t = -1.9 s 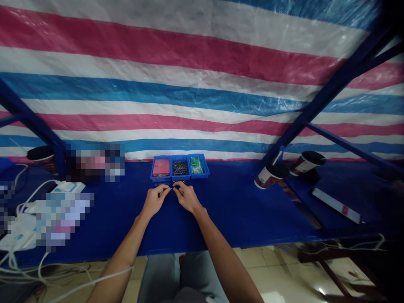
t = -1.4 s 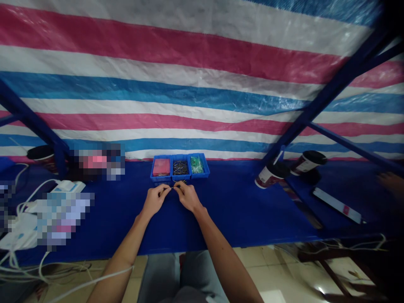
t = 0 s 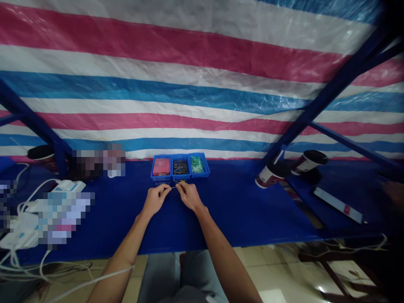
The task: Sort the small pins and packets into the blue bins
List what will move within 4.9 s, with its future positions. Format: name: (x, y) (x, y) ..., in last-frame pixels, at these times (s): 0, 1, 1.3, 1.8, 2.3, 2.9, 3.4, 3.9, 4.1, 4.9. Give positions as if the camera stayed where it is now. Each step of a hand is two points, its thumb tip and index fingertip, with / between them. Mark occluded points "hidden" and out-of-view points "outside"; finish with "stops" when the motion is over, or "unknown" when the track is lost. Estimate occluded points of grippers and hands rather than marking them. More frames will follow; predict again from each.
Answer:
small metal pin: (174, 187) (174, 186) (176, 184) (184, 173) hidden hidden hidden hidden hidden hidden
small metal pin: hidden hidden hidden hidden hidden (185, 181) (175, 188) stops
right hand: (178, 185)/(178, 192) (177, 186)/(175, 188) (180, 183)/(178, 184) (187, 174)/(185, 173) (188, 184)/(186, 182) (187, 182)/(186, 183) (177, 189)/(175, 189) (175, 190)/(171, 188) (175, 189)/(172, 188) (175, 190)/(172, 192)

